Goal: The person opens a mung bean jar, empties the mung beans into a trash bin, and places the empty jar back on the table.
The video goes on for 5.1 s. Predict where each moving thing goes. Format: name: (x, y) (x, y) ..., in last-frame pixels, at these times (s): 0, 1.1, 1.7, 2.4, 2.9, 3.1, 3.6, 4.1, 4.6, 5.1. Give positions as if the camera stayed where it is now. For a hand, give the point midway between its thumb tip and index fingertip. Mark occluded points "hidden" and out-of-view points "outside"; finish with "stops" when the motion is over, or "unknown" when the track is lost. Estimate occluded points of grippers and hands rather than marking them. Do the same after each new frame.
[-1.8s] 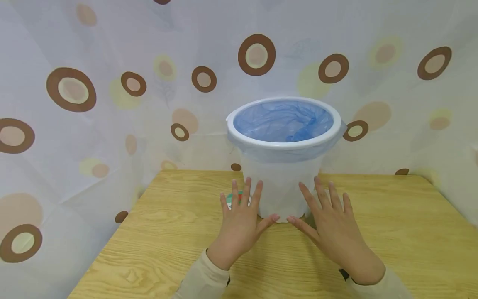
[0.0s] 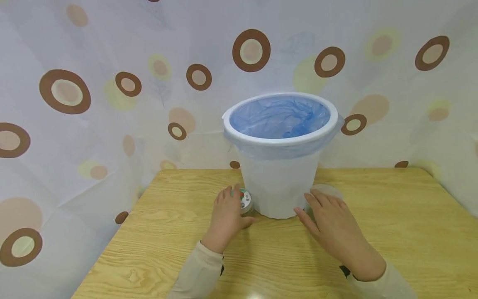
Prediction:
clear plastic jar of mung beans: (247, 210) (247, 210) (244, 213) (243, 213) (239, 211) (238, 212) (244, 212) (264, 216) (275, 212) (279, 211)
round jar lid with persimmon sticker: (241, 199) (241, 199) (239, 199) (239, 199) (237, 198) (235, 198) (243, 197) (266, 198) (278, 193) (285, 192)
left hand: (253, 200) (241, 204) (243, 204) (242, 202) (241, 201) (240, 200) (249, 200) (268, 202) (280, 198) (287, 198)
right hand: (302, 202) (306, 205) (308, 204) (307, 204) (305, 203) (302, 203) (305, 201) (310, 191) (313, 181) (308, 184)

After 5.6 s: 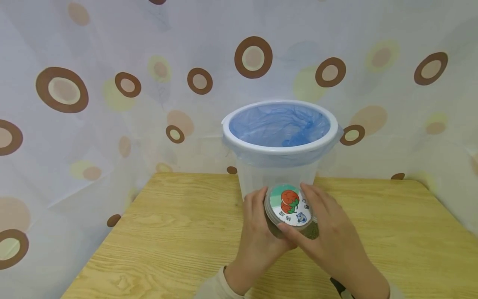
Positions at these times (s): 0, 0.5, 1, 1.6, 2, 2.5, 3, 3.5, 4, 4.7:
clear plastic jar of mung beans: (280, 224) (283, 224) (284, 227) (284, 227) (284, 227) (289, 231) (287, 230) (285, 228) (280, 222) (287, 231)
round jar lid with persimmon sticker: (290, 206) (293, 210) (295, 208) (296, 209) (296, 209) (301, 212) (295, 208) (293, 205) (285, 199) (293, 207)
left hand: (288, 208) (293, 211) (295, 217) (298, 219) (298, 219) (304, 223) (298, 218) (297, 215) (292, 211) (297, 216)
right hand: (293, 203) (290, 205) (293, 204) (292, 204) (292, 205) (297, 208) (297, 204) (301, 206) (305, 205) (297, 205)

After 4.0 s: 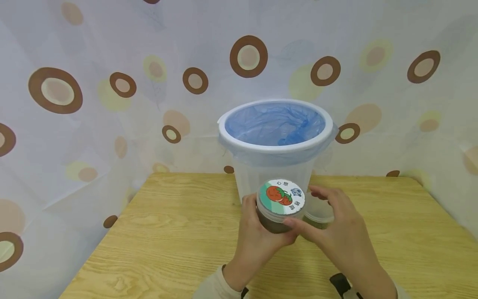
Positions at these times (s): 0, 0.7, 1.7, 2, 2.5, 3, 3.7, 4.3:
clear plastic jar of mung beans: (276, 220) (283, 229) (289, 234) (286, 232) (281, 232) (284, 233) (288, 234) (288, 231)
round jar lid with persimmon sticker: (282, 198) (289, 206) (302, 215) (295, 211) (291, 209) (297, 216) (304, 214) (308, 211)
left hand: (288, 209) (293, 214) (304, 228) (299, 218) (293, 214) (296, 217) (302, 225) (304, 225)

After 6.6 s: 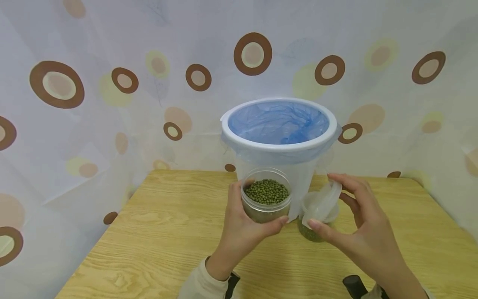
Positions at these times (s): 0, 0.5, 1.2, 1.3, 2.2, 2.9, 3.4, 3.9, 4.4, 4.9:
clear plastic jar of mung beans: (267, 198) (263, 196) (260, 194) (260, 194) (259, 194) (258, 192) (256, 192) (254, 189) (245, 185) (242, 183)
round jar lid with persimmon sticker: (322, 205) (315, 209) (298, 224) (296, 226) (276, 242) (274, 240) (272, 240) (269, 244) (263, 245) (252, 243)
left hand: (276, 197) (272, 195) (269, 194) (269, 194) (268, 193) (267, 193) (266, 191) (263, 190) (254, 186) (251, 185)
right hand: (322, 199) (315, 203) (297, 216) (295, 217) (277, 232) (272, 232) (273, 233) (271, 233) (265, 238) (257, 241)

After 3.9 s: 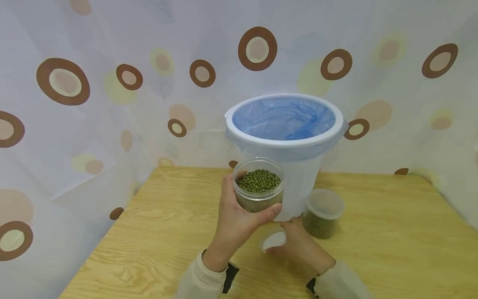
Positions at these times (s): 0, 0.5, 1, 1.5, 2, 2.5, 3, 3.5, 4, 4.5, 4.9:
clear plastic jar of mung beans: (258, 186) (250, 182) (246, 180) (245, 179) (244, 179) (248, 183) (250, 184) (247, 186) (248, 187) (248, 187) (243, 183)
round jar lid with persimmon sticker: (274, 241) (267, 242) (257, 239) (253, 236) (252, 235) (255, 237) stops
left hand: (268, 187) (258, 183) (255, 182) unknown
right hand: (275, 231) (269, 235) (262, 239) (259, 236) (259, 237) (266, 235) (287, 214) (329, 155) (346, 105) (331, 107) (331, 111)

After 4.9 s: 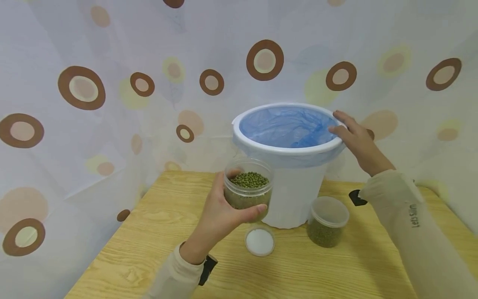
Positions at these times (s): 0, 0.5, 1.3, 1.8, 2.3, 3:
clear plastic jar of mung beans: (249, 187) (239, 180) (224, 140) (225, 119) (235, 102) (247, 96)
left hand: (256, 187) (247, 179) (232, 142) (233, 121) (242, 107) (252, 100)

